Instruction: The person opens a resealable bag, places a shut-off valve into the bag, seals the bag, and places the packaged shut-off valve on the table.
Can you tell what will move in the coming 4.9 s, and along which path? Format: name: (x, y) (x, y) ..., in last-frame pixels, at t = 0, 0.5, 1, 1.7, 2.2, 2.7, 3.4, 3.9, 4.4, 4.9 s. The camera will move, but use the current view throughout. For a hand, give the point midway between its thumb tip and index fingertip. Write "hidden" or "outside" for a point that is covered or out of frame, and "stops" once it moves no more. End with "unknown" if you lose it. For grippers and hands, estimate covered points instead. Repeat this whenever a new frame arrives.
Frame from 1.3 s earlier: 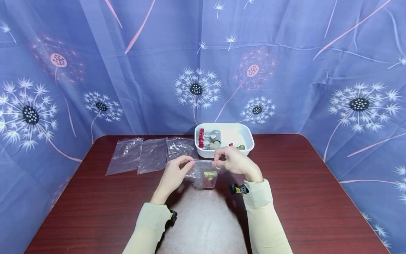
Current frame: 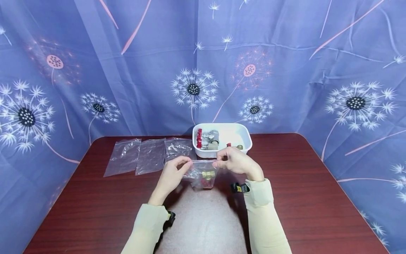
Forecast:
clear resealable bag containing a brass valve: (201, 175) (202, 175) (202, 175) (202, 178) (196, 184) (172, 195) (108, 196) (105, 210) (108, 208) (111, 206)
left hand: (194, 163) (194, 163) (196, 161) (204, 174) (199, 177) (177, 188) (120, 183) (113, 195) (112, 195) (108, 181)
right hand: (221, 167) (221, 167) (215, 166) (209, 175) (203, 180) (180, 191) (121, 188) (117, 200) (124, 200) (132, 200)

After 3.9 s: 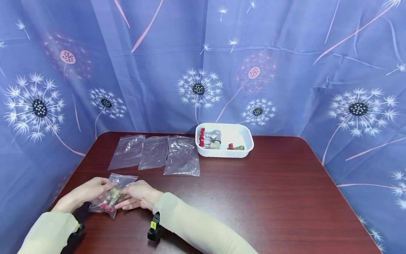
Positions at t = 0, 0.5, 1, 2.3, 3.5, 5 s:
clear resealable bag: (128, 152) (128, 152) (128, 152) (131, 153) (158, 152) (188, 159)
left hand: (116, 188) (115, 187) (112, 174) (121, 156) (147, 151) (176, 150)
right hand: (120, 193) (126, 193) (135, 193) (149, 172) (193, 140) (204, 148)

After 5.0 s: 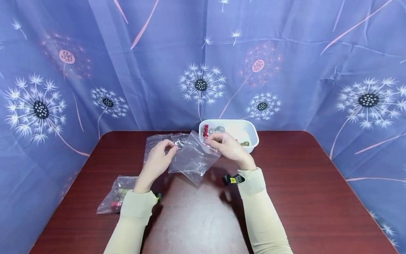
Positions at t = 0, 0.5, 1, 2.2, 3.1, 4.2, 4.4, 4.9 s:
clear resealable bag: (193, 157) (197, 159) (200, 162) (197, 163) (198, 166) (188, 164) stops
left hand: (180, 148) (199, 152) (201, 162) (191, 148) (194, 160) (185, 157) stops
right hand: (208, 145) (208, 146) (211, 145) (214, 147) (218, 143) (240, 132) (242, 133) (247, 135)

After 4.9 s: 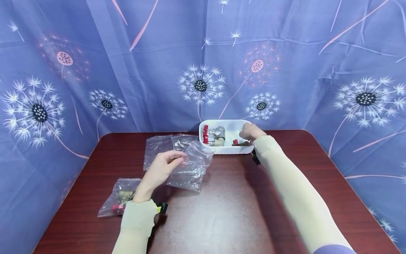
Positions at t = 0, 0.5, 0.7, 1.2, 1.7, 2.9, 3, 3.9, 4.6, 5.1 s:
clear resealable bag: (190, 166) (190, 166) (190, 167) (190, 166) (188, 167) (187, 166) (187, 166) (189, 168) (193, 175) (196, 181)
brass shut-off valve with red handle: (241, 144) (241, 144) (236, 144) (234, 144) (234, 143) (238, 121) (236, 122) (206, 144) (198, 156) (196, 164)
left hand: (188, 158) (187, 158) (187, 158) (187, 158) (186, 158) (185, 158) (185, 158) (187, 157) (194, 158) (199, 160)
right hand: (247, 135) (246, 138) (242, 140) (238, 142) (239, 140) (240, 114) (238, 115) (209, 137) (202, 148) (198, 155)

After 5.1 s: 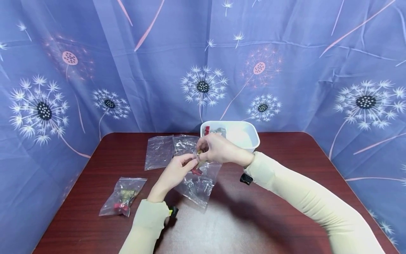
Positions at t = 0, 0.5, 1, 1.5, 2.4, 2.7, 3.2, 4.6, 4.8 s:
clear resealable bag: (198, 181) (199, 179) (199, 173) (200, 170) (199, 168) (199, 169) (204, 170) (208, 171) (208, 174)
brass shut-off valve with red handle: (199, 163) (199, 172) (200, 183) (199, 180) (198, 175) (200, 176) (208, 178) (217, 178) (218, 181)
left hand: (201, 160) (199, 157) (196, 154) (197, 154) (194, 151) (193, 152) (196, 155) (199, 158) (200, 158)
right hand: (200, 155) (199, 158) (197, 155) (203, 150) (216, 169) (219, 167) (226, 165) (212, 151) (203, 156)

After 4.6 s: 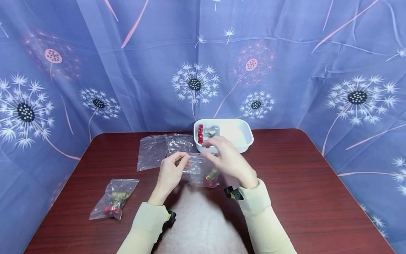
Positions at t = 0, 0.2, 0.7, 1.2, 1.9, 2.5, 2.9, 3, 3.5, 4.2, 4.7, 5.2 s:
right hand: (204, 150) (195, 155) (195, 160) (195, 160) (198, 161) (200, 161) (200, 161) (201, 161) (201, 161) (203, 163) stops

